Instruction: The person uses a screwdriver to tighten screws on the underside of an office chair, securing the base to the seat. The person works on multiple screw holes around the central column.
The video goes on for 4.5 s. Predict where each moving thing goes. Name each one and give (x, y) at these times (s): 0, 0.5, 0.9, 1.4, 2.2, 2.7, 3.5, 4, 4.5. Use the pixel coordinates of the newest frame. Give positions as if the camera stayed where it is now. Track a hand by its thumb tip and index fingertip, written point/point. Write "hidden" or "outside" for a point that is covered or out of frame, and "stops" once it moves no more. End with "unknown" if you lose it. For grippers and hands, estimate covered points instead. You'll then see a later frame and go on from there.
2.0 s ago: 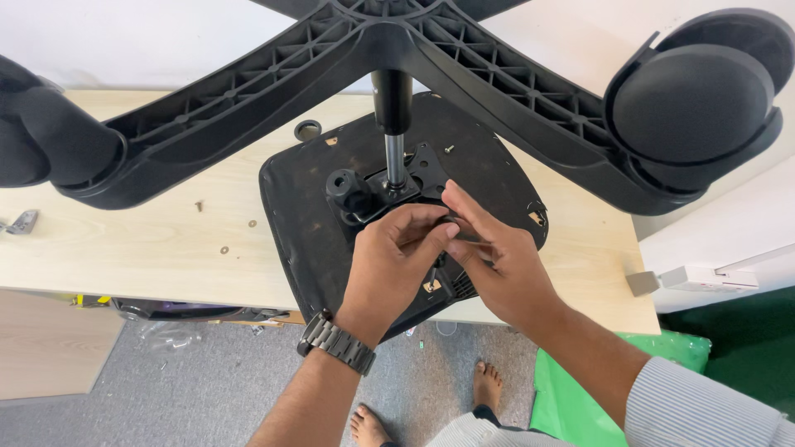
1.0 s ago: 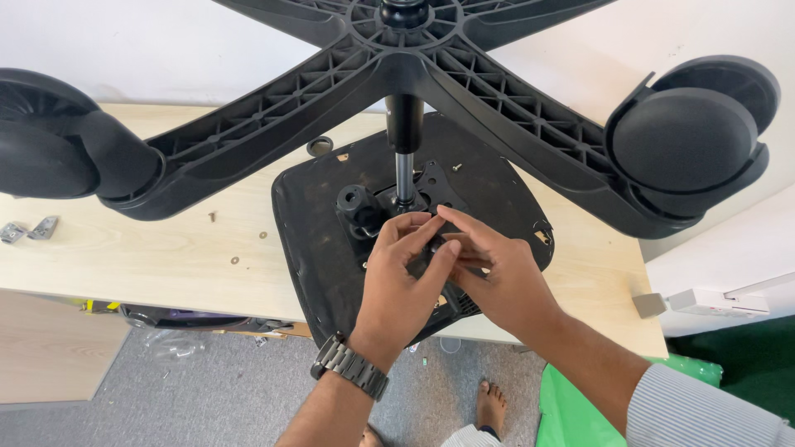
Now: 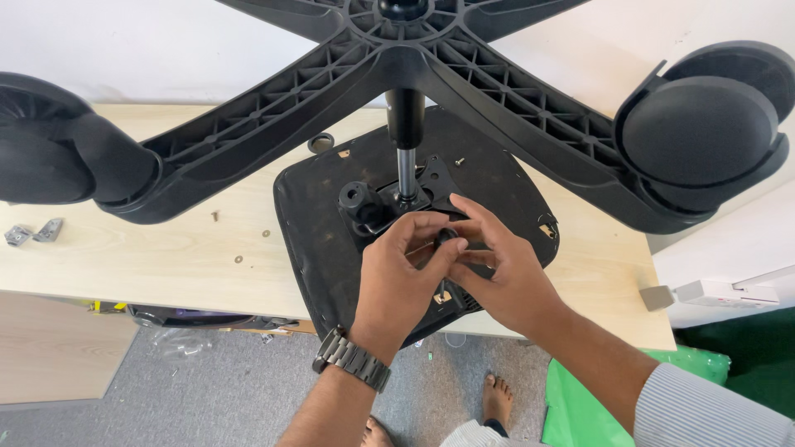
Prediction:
left hand: (460, 243)/(447, 219) (465, 253)/(456, 233) (442, 246)/(451, 227) (453, 239)/(449, 221) (455, 245)/(454, 224) (467, 251)/(457, 231) (448, 249)/(448, 221) (457, 253)/(453, 230) (463, 260)/(456, 236)
right hand: (447, 266)/(454, 198) (447, 273)/(446, 223) (447, 267)/(442, 201) (444, 270)/(440, 230) (446, 265)/(435, 234) (443, 274)/(442, 241) (444, 274)/(428, 248) (442, 275)/(438, 236) (441, 276)/(440, 245)

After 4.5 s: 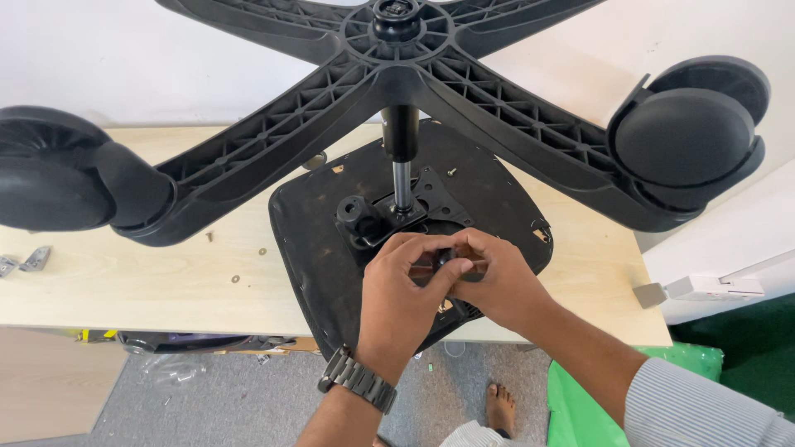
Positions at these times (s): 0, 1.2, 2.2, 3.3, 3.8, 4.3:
black-handled screwdriver: (445, 261) (439, 268) (447, 263) (447, 267) (442, 275) (439, 282)
left hand: (464, 266)/(455, 243) (460, 271)/(453, 249) (456, 269)/(456, 239) (463, 274)/(452, 246) (462, 279)/(445, 254) (461, 286)/(440, 256)
right hand: (442, 283)/(440, 252) (440, 288)/(436, 263) (449, 283)/(436, 225) (448, 284)/(441, 255) (443, 291)/(441, 261) (443, 301)/(440, 271)

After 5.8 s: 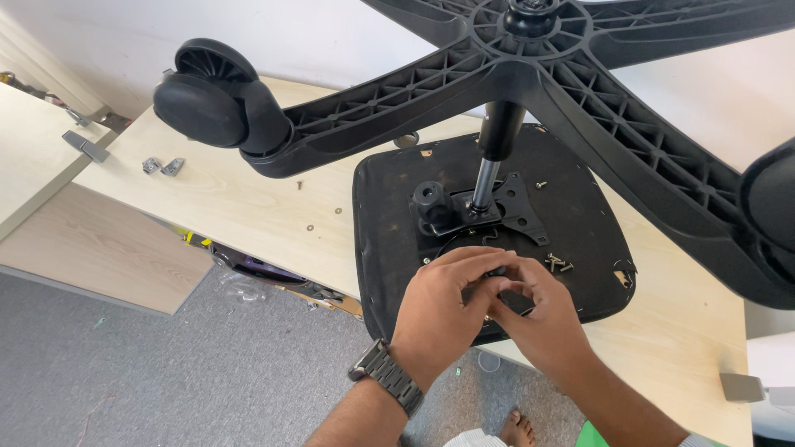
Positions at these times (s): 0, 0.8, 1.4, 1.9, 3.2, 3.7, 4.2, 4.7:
black-handled screwdriver: (494, 276) (494, 274) (488, 279) (499, 284) (502, 279) (500, 274) (492, 271) (489, 259)
left hand: (499, 282)/(512, 254) (488, 276)/(509, 247) (493, 286)/(511, 240) (501, 280)/(514, 256) (498, 275)/(524, 245) (488, 271)/(515, 240) (485, 262)/(514, 241) (498, 262)/(510, 231)

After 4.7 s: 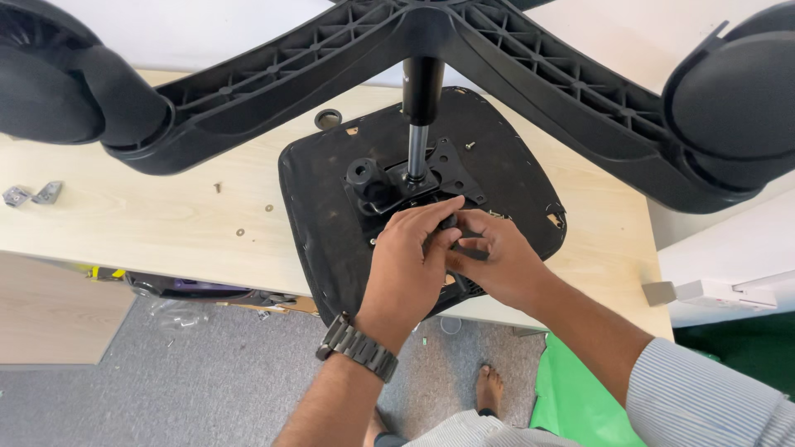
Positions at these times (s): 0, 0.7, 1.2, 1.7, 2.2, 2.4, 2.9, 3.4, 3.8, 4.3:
left hand: (457, 229)/(463, 196) (450, 222)/(460, 190) (452, 230)/(464, 194) (465, 224)/(475, 189) (461, 217)/(467, 193) (474, 232)/(473, 200) (475, 231)/(472, 199) (469, 221)/(474, 196) (461, 211)/(466, 185) (465, 212)/(466, 203)
right hand: (441, 260)/(435, 232) (441, 248)/(432, 225) (442, 245)/(436, 232) (448, 244)/(441, 221) (452, 241)/(446, 211) (456, 246)/(456, 215) (456, 250)/(455, 224) (448, 249)/(447, 219) (447, 236)/(449, 208) (445, 243)/(449, 215)

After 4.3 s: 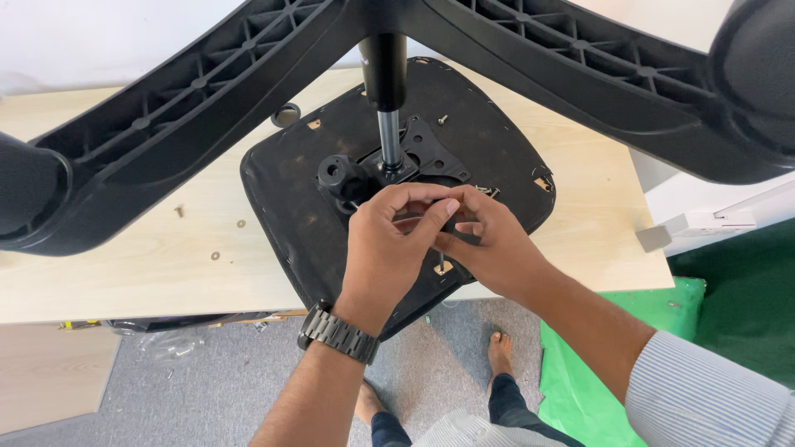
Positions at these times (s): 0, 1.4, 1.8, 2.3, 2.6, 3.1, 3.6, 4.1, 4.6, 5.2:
black-handled screwdriver: (439, 230) (442, 221) (444, 218) (447, 218) (444, 218) (446, 217) (446, 217) (445, 216) (443, 221) (445, 214)
left hand: (450, 205)/(450, 193) (470, 224)/(464, 191) (444, 216)/(457, 187) (451, 216)/(466, 184) (457, 231)/(457, 202) (459, 228)/(456, 204) (464, 230)/(459, 201) (463, 226)/(458, 197) (467, 230)/(461, 206) (460, 224)/(453, 193)
right hand: (432, 238)/(432, 206) (440, 241)/(441, 219) (440, 237)/(432, 222) (438, 240)/(426, 218) (441, 247)/(442, 215) (439, 245)/(446, 213) (445, 246)/(452, 221) (443, 243)/(452, 216) stops

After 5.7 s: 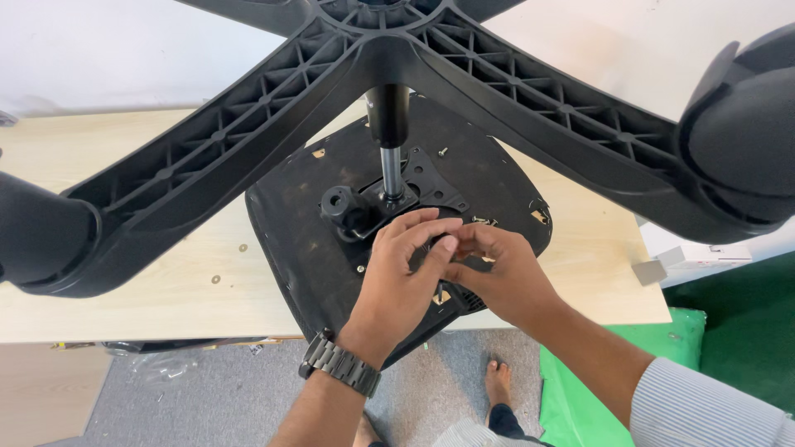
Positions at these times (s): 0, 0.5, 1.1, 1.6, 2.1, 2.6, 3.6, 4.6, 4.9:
left hand: (450, 243)/(457, 223) (448, 245)/(455, 209) (446, 248)/(453, 219) (454, 251)/(451, 205) (452, 249)/(455, 220) (470, 263)/(467, 235) (469, 265)/(448, 216) (463, 263)/(445, 227) (441, 265)/(450, 227)
right hand: (441, 270)/(440, 242) (443, 269)/(434, 236) (442, 271)/(431, 256) (445, 270)/(430, 247) (442, 278)/(435, 240) (447, 282)/(443, 249) (448, 285)/(450, 256) (442, 281)/(450, 249) (442, 283)/(433, 257)

